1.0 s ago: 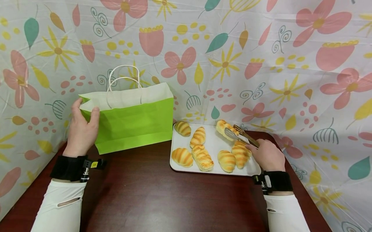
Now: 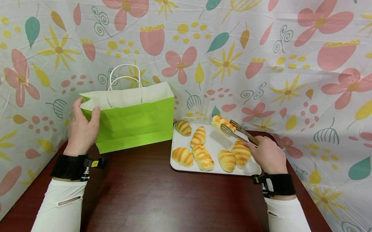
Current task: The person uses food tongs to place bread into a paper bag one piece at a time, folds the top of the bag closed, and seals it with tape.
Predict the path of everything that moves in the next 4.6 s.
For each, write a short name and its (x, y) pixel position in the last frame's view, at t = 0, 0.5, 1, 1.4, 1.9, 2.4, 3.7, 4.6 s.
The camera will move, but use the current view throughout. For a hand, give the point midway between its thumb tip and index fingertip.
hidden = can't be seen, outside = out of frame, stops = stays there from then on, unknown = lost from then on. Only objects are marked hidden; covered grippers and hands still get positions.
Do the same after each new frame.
metal food tongs: (240, 133) (239, 131) (236, 129) (234, 128) (232, 128) (229, 128) (217, 133) (217, 126)
braided bread loaf: (223, 125) (220, 121) (217, 120) (214, 118) (210, 117) (206, 117) (191, 121) (191, 115)
right hand: (253, 143) (251, 141) (249, 140) (248, 141) (246, 142) (244, 141) (233, 143) (234, 137)

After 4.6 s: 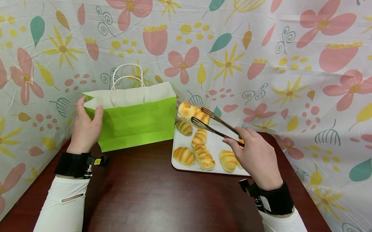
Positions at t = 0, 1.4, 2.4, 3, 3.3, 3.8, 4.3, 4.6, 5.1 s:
metal food tongs: (219, 126) (208, 98) (180, 88) (165, 88) (159, 91) (148, 93) (143, 96) (141, 97) (140, 97)
braided bread loaf: (194, 115) (180, 88) (158, 85) (144, 87) (138, 94) (128, 98) (125, 101) (124, 103) (127, 106)
right hand: (235, 137) (226, 107) (201, 97) (185, 88) (180, 95) (170, 94) (165, 97) (162, 99) (159, 102)

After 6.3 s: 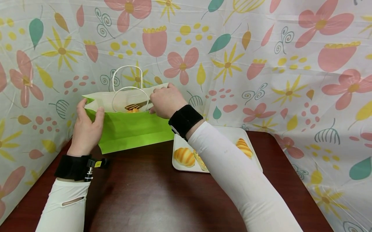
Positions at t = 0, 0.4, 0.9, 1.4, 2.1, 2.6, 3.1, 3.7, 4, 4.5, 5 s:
metal food tongs: (141, 104) (141, 104) (141, 105) (141, 104) (140, 102) (149, 99) (163, 95) (189, 92) (201, 96) (221, 106) (238, 121)
right hand: (159, 110) (160, 110) (160, 110) (160, 110) (160, 109) (170, 103) (184, 99) (208, 98) (217, 102) (237, 114) (254, 130)

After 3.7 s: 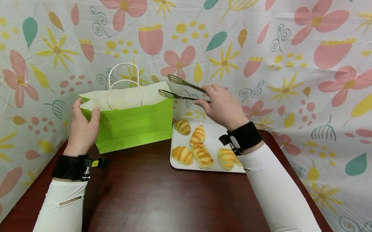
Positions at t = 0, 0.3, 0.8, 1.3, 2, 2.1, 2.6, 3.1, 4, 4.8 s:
metal food tongs: (185, 90) (198, 95) (218, 104) (235, 119) (248, 137) (249, 140) (256, 152) (257, 156) (254, 153) (257, 157)
long striped croissant: (239, 161) (239, 161) (239, 161) (239, 161) (239, 161) (239, 161) (239, 161) (239, 161) (238, 148) (238, 149)
right hand: (204, 96) (213, 100) (234, 112) (250, 128) (266, 147) (267, 151) (273, 162) (273, 166) (272, 162) (275, 167)

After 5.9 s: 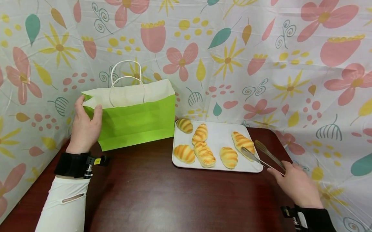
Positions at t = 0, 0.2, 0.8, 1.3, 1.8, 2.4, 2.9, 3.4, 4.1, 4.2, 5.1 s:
metal food tongs: (263, 157) (262, 156) (257, 153) (256, 153) (256, 153) (256, 153) (257, 153) (257, 152) (258, 152) (257, 151) (258, 148)
long striped croissant: (244, 144) (243, 144) (243, 144) (243, 143) (243, 144) (242, 144) (243, 144) (243, 142) (243, 140) (243, 140) (242, 136)
right hand: (281, 167) (278, 165) (274, 161) (271, 162) (268, 164) (270, 163) (270, 164) (272, 161) stops

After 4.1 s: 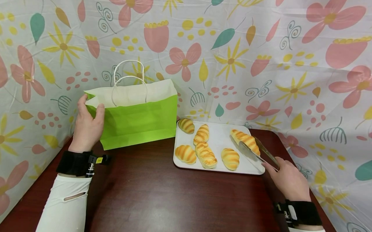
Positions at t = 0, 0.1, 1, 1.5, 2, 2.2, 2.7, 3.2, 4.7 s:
metal food tongs: (260, 153) (260, 153) (260, 150) (259, 148) (256, 146) (255, 144) (252, 140) (247, 136) (234, 119)
long striped croissant: (245, 142) (245, 141) (244, 137) (243, 135) (240, 133) (239, 131) (235, 127) (230, 123) (214, 106)
right hand: (274, 163) (274, 163) (272, 162) (272, 160) (271, 155) (270, 154) (268, 150) (262, 145) (248, 128)

